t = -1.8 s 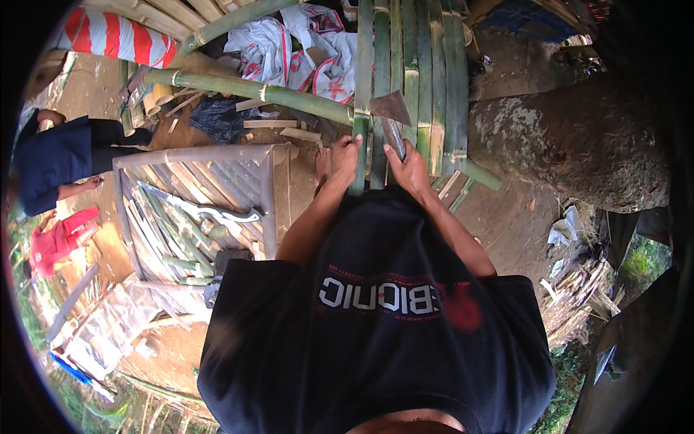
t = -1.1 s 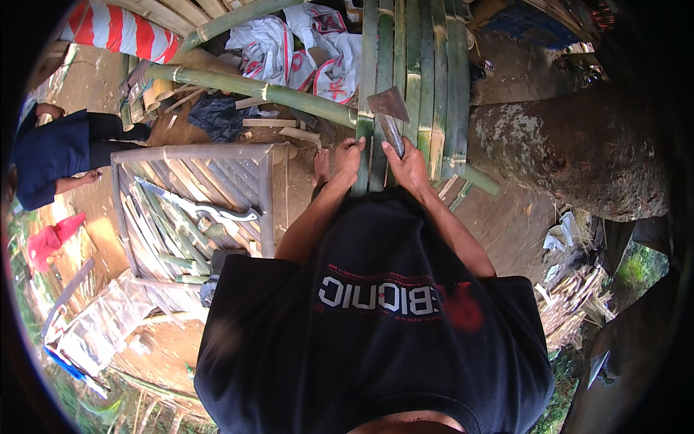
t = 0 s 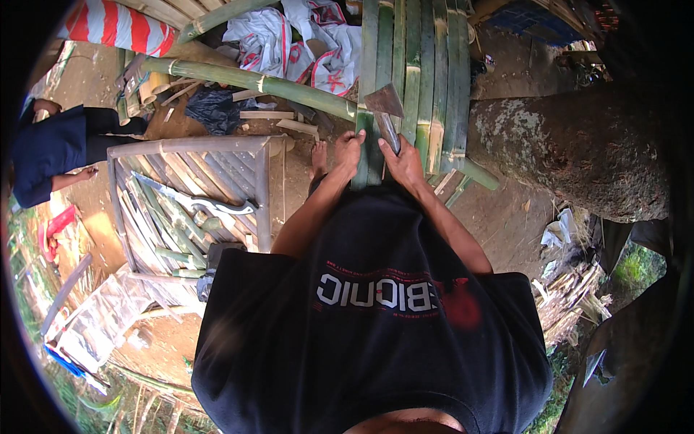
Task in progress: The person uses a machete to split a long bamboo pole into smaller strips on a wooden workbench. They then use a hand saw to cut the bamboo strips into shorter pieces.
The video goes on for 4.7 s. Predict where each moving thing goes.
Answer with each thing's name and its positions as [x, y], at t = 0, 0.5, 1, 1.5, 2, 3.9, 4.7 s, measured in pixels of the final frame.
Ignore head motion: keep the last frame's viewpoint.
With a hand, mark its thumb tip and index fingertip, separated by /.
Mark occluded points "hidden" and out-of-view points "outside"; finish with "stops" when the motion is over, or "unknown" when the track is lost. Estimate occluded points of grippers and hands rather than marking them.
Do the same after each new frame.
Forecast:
hatchet with wooden handle: [386, 117] [387, 116] [381, 118] [396, 121] [385, 119] [452, 201] [438, 175]
left hand: [367, 132]/[361, 138] [366, 132]/[362, 139] [365, 132]/[360, 139] [366, 130]/[362, 136] [366, 132]/[360, 136] [415, 220]/[421, 208] [360, 97]/[358, 94]
right hand: [382, 140]/[393, 148] [382, 137]/[394, 143] [380, 143]/[393, 147] [384, 138]/[395, 140] [383, 143]/[396, 143] [423, 219]/[422, 223] [417, 196]/[417, 192]

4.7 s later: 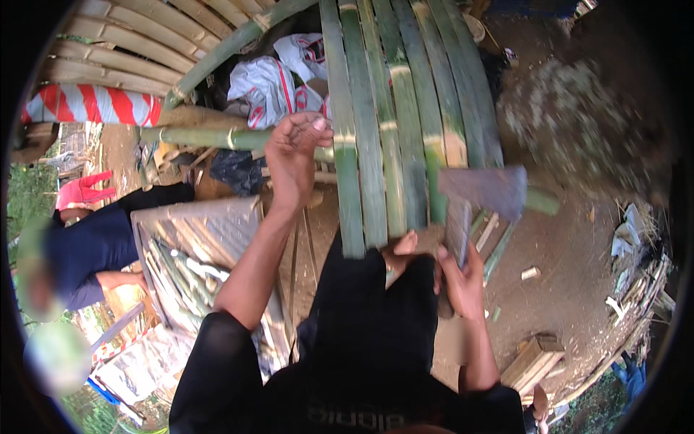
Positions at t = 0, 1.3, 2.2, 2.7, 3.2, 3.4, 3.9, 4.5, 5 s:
hatchet with wooden handle: [466, 213] [391, 43] outside outside outside outside outside outside outside
left hand: [317, 128]/[317, 124] outside outside outside outside outside outside outside [333, 1]/[339, 5]
right hand: [438, 251]/[441, 243] [367, 63]/[375, 68] outside outside outside outside outside outside outside

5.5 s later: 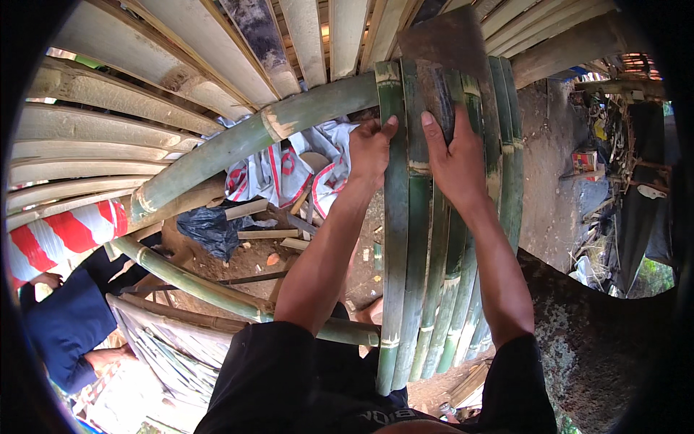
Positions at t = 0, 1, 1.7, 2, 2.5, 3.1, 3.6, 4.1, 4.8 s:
hatchet with wooden handle: [437, 74] [413, 86] [428, 100] [446, 95] [414, 78] [514, 205] [498, 302] hidden hidden
left hand: [394, 118]/[396, 125] [396, 117]/[395, 130] [394, 114]/[397, 128] [390, 115]/[393, 131] [390, 122]/[392, 138] [409, 154]/[394, 137] [462, 227]/[467, 191] [362, 373]/[355, 358] [270, 392]/[271, 385]
right hand: [421, 118]/[437, 119] [419, 119]/[436, 119] [429, 134]/[441, 136] [443, 136]/[451, 144] [431, 112]/[444, 112] [502, 237]/[519, 224] [487, 299]/[503, 279] [487, 276]/[500, 250] [424, 411]/[425, 402]

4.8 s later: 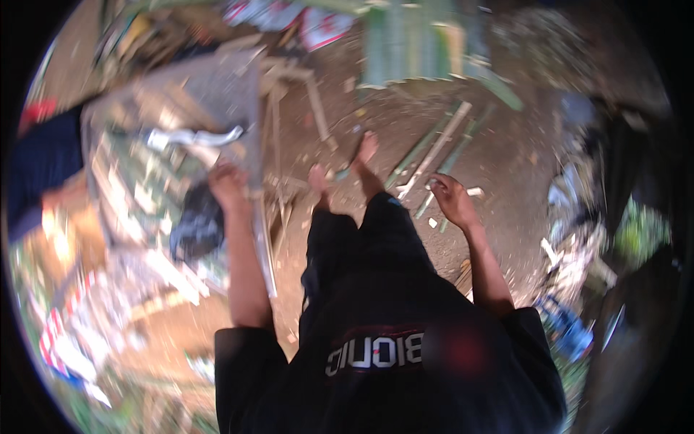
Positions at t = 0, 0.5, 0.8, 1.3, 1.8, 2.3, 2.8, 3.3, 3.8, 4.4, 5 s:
hand saw with white and grey handle: [168, 138] [162, 143] [153, 192] [552, 315] [561, 230] [568, 171] [565, 128] [510, 107] [493, 103] stops
left hand: [227, 163]/[230, 159] [200, 119]/[204, 118] [213, 190]/[219, 186] [471, 289]/[475, 273] [426, 228]/[419, 224] [520, 198]/[514, 176] [488, 162]/[478, 159] [469, 73]/[461, 72] stops
right hand: [433, 188]/[432, 179] [414, 272]/[414, 266] [425, 271]/[426, 259] [491, 289]/[496, 277] [532, 250]/[529, 250] [562, 193]/[565, 194] [554, 143]/[547, 144] [499, 127]/[493, 131] [481, 120]/[475, 124] stops

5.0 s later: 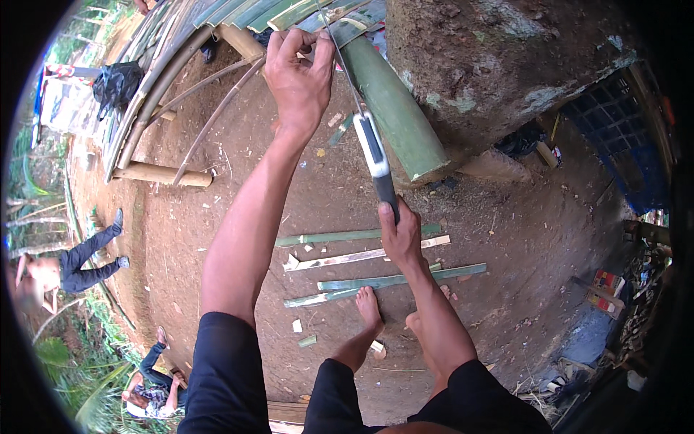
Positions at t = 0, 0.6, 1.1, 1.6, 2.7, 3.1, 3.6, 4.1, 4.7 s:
hand saw with white and grey handle: [364, 126] [360, 114] [358, 105] [349, 98] [362, 137] [358, 99] [365, 120] [371, 106] [379, 109]
left hand: [325, 36]/[316, 44] [322, 35]/[305, 47] [320, 23]/[300, 35] [318, 23]/[299, 33] [321, 25]/[302, 34] [322, 22]/[303, 35] [322, 27]/[308, 37] [325, 26]/[310, 35] [319, 21]/[313, 28]
right hand: [380, 206]/[386, 214] [377, 191]/[371, 186] [371, 178]/[373, 177] [369, 175]/[371, 175] [367, 192]/[367, 189] [366, 173]/[365, 172] [373, 181]/[370, 182] [376, 176]/[371, 179] [382, 179]/[375, 183]

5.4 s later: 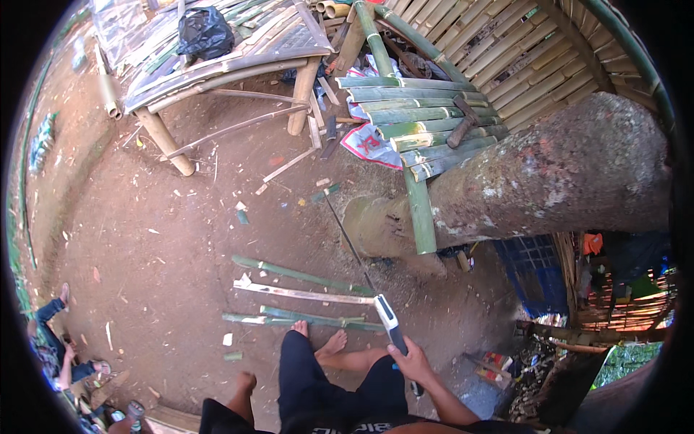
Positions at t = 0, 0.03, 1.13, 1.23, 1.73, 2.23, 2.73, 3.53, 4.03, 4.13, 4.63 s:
hand saw with white and grey handle: [382, 304] [386, 308] [418, 322] [425, 318] [446, 307] [462, 183] [419, 59] [423, 59] [466, 185] [458, 214] [411, 268]
left hand: [254, 370]/[255, 377] [248, 383]/[250, 391] [228, 359]/[231, 359] [236, 353]/[239, 354] [255, 338]/[259, 337] [251, 307]/[250, 311] [366, 79]/[361, 77] [367, 96]/[364, 92] [354, 143]/[351, 131] [359, 173]/[356, 164] [399, 164]/[402, 158]
right hand: [391, 348]/[395, 345] [394, 355]/[397, 353] [429, 382]/[428, 377] [435, 378]/[433, 373] [455, 364]/[451, 364] [474, 279]/[468, 256] [441, 97]/[441, 97] [450, 93]/[450, 96] [447, 240]/[449, 243] [438, 274]/[438, 273] [406, 306]/[392, 316]

